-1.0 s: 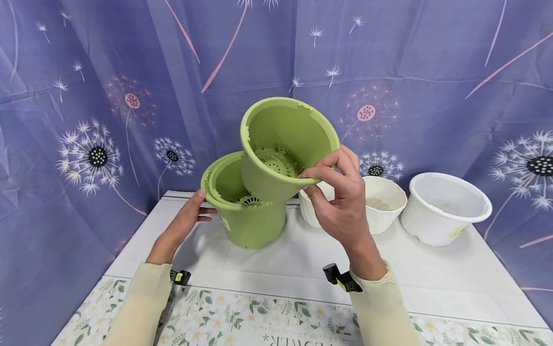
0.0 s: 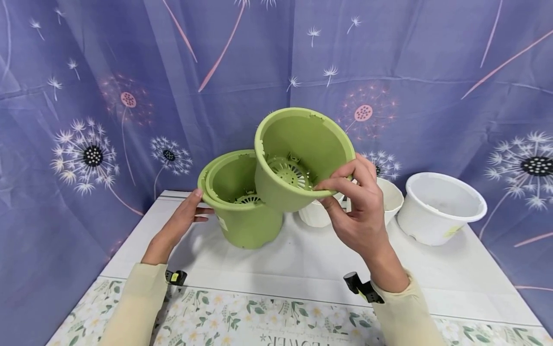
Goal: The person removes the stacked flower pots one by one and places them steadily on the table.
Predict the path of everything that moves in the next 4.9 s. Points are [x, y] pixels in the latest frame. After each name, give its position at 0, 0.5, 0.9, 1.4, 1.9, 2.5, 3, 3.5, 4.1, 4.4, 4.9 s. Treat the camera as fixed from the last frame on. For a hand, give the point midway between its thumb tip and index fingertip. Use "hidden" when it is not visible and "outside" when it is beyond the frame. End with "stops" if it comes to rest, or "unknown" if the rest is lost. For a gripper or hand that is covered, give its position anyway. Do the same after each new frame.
small green flower pot: [301, 161] [308, 165] [317, 170] [325, 177] [332, 183] [339, 193] [335, 201] [333, 209] [330, 219] [328, 226] [323, 235]
right hand: [318, 193] [326, 199] [336, 204] [344, 212] [350, 215] [361, 225] [358, 231] [366, 237] [366, 241] [363, 245] [356, 252]

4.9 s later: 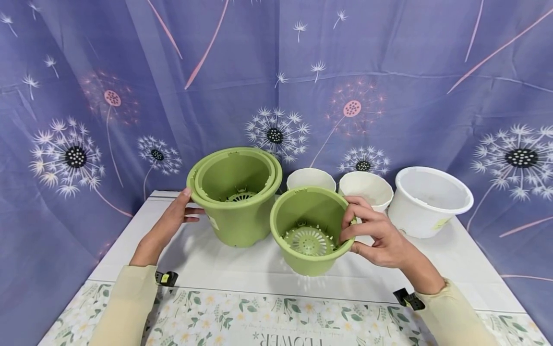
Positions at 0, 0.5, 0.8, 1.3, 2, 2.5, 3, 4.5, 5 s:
small green flower pot: [312, 232] [310, 237] [309, 241] stops
right hand: [346, 248] [343, 252] [341, 255] [337, 257] [340, 258] [343, 257] [342, 258] [338, 257] [335, 244]

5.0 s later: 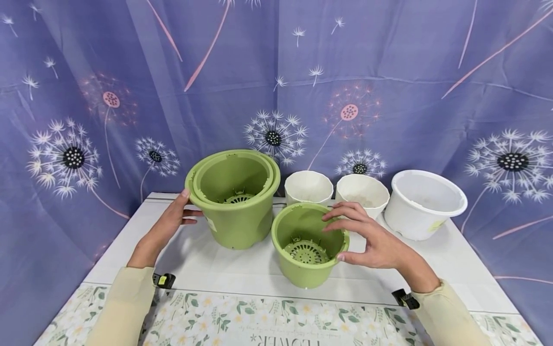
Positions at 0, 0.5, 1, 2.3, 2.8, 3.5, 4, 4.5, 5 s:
right hand: [332, 245] [331, 236] [329, 232] [322, 219] [311, 209] [294, 201] [284, 197] [274, 195] [266, 195]

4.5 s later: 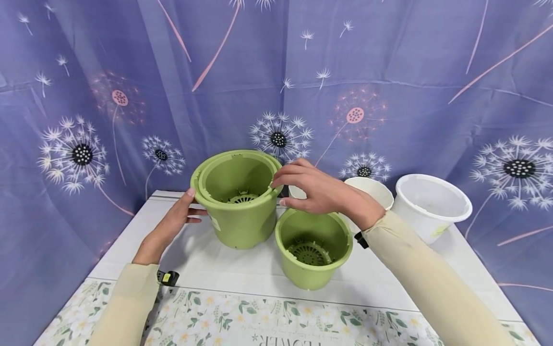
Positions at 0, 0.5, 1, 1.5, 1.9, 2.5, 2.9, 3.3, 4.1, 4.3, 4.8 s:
right hand: [279, 196] [271, 196] [268, 199] [266, 198] [266, 197] [266, 198] [266, 198] [265, 197] [265, 194] stops

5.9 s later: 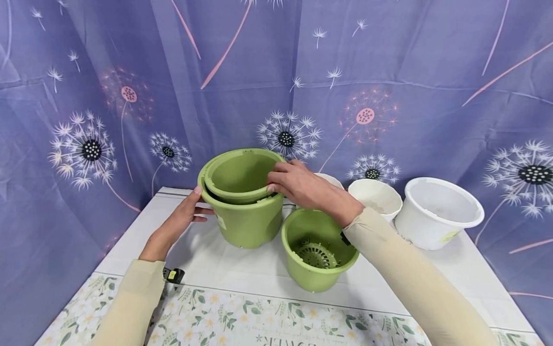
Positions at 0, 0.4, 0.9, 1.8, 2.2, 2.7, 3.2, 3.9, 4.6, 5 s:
medium green flower pot: [245, 183] [245, 183] [245, 181] [244, 175] [245, 171] [245, 167] [246, 161] [250, 149] [263, 140] [282, 135]
right hand: [272, 190] [270, 192] [273, 194] [272, 185] [272, 182] [272, 176] [275, 169] [282, 157] [302, 144] [324, 141]

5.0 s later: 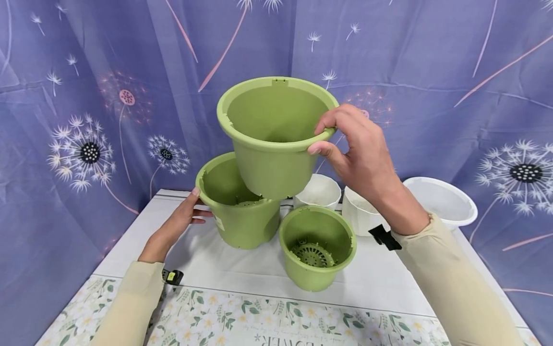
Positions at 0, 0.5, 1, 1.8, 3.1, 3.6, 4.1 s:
medium green flower pot: [277, 136] [306, 135] [332, 135] [370, 144] [412, 174] [422, 189] [430, 199]
right hand: [319, 141] [341, 142] [377, 142] [420, 154] [470, 195] [486, 207] [499, 216]

